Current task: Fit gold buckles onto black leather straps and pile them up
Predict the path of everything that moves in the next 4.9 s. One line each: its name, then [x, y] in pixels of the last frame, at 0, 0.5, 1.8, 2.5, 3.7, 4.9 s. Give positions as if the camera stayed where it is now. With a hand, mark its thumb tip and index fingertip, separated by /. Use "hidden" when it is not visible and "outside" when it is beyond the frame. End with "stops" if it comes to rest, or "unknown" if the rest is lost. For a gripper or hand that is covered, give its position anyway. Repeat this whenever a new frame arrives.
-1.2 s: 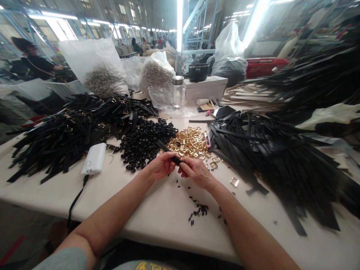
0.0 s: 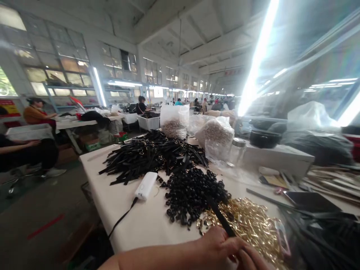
black leather strap: hidden hidden [269, 249] [244, 255] [234, 244] [246, 264]

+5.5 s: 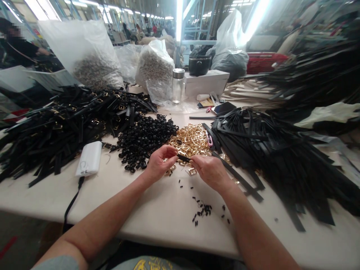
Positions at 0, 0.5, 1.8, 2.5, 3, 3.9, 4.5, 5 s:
black leather strap: [184, 159] [183, 162] [188, 165] [188, 164] [190, 160] [191, 160] [196, 160] [197, 157]
left hand: [178, 158]/[176, 153] [178, 156]/[177, 153] [181, 160]/[179, 149] [182, 159]/[179, 160] [179, 157]/[178, 158] [156, 145]/[158, 143] [169, 138]/[169, 140] [176, 143]/[173, 145]
right hand: [191, 160]/[193, 165] [190, 160]/[189, 166] [182, 165]/[185, 166] [183, 163]/[184, 162] [184, 161]/[182, 157] [189, 159]/[190, 164] [193, 157]/[193, 162] [194, 156]/[194, 161]

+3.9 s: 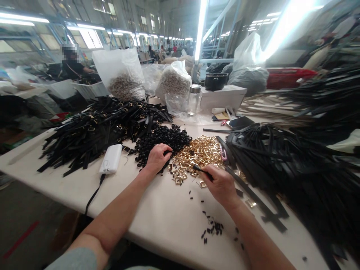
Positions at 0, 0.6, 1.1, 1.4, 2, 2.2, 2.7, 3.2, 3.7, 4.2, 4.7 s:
black leather strap: [204, 173] [208, 172] [210, 170] [209, 170] [205, 173] [204, 172] [203, 172] [202, 172] [202, 173] [209, 167] [207, 168]
small black keeper loop: hidden hidden [190, 151] [196, 163] [198, 168] [199, 169] [197, 167] [196, 168] [199, 170] hidden hidden
left hand: [170, 153]/[172, 152] [182, 148]/[182, 150] [190, 154]/[187, 155] [196, 165]/[193, 162] [199, 170]/[196, 166] [199, 171]/[197, 167] [202, 171]/[196, 170] [197, 166]/[192, 167] [199, 167]/[196, 169] [183, 161]/[183, 160] [188, 158]/[188, 160]
right hand: [201, 171]/[202, 176] [205, 170]/[206, 174] [207, 168]/[206, 173] [206, 169]/[206, 173] [202, 171]/[203, 176] [200, 171]/[199, 168] [200, 171]/[198, 171] [198, 171]/[198, 167] [199, 171]/[199, 171] [209, 166]/[208, 168] [207, 167]/[206, 169]

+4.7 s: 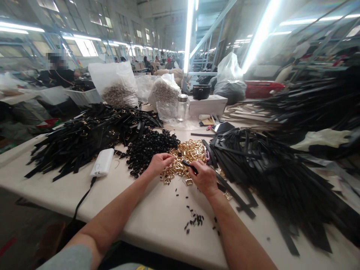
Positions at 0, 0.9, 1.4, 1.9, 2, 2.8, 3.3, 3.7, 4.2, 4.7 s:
gold buckle: [173, 160] [172, 156] [170, 156] [174, 162] [175, 162] [178, 164] [179, 161] [179, 164] stops
left hand: [175, 158]/[175, 161] [173, 156]/[172, 154] [171, 154]/[171, 154] [175, 162]/[175, 160] [176, 161]/[175, 160] [176, 157]/[177, 159] [179, 159]/[180, 163] [181, 164]/[180, 168] [178, 165]/[178, 167] [178, 166]/[177, 167]

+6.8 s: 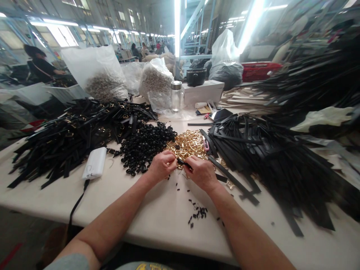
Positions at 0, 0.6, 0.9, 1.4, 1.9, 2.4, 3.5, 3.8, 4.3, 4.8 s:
black leather strap: [186, 165] [189, 164] [188, 164] [181, 163] [178, 160] [178, 160] [185, 167] [185, 168] [186, 165] [178, 159]
left hand: [175, 160]/[175, 167] [183, 162]/[183, 159] [183, 163]/[180, 160] [178, 159]/[176, 157] [181, 163]/[179, 159] [181, 163]/[178, 162] [181, 166]/[179, 164] [183, 166]/[179, 164] [182, 163]/[181, 162] [181, 160]/[180, 156]
right hand: [186, 164]/[187, 167] [184, 163]/[183, 163] [181, 165]/[181, 164] [185, 168]/[182, 171] [181, 163]/[183, 172] [181, 165]/[183, 172] [177, 172]/[182, 174] [178, 171]/[186, 175] [182, 166]/[190, 173] [182, 165]/[182, 169]

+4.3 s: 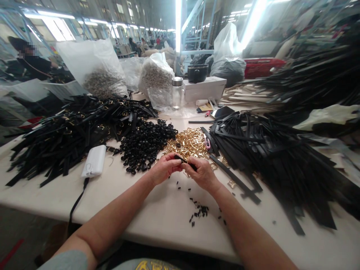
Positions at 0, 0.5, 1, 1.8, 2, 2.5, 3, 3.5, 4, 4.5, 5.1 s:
black leather strap: [187, 164] [179, 158] [180, 157] [182, 157] [191, 170] [190, 173] [189, 175] [190, 174] [190, 168] [188, 170] [185, 164]
right hand: [183, 164]/[191, 172] [183, 164]/[183, 168] [184, 163]/[184, 168] [184, 160]/[185, 170] [184, 160]/[184, 170] [183, 163]/[184, 173] [181, 165]/[181, 173] [183, 161]/[181, 171] [184, 161]/[186, 170] [185, 168]/[183, 167] [189, 162]/[190, 165]

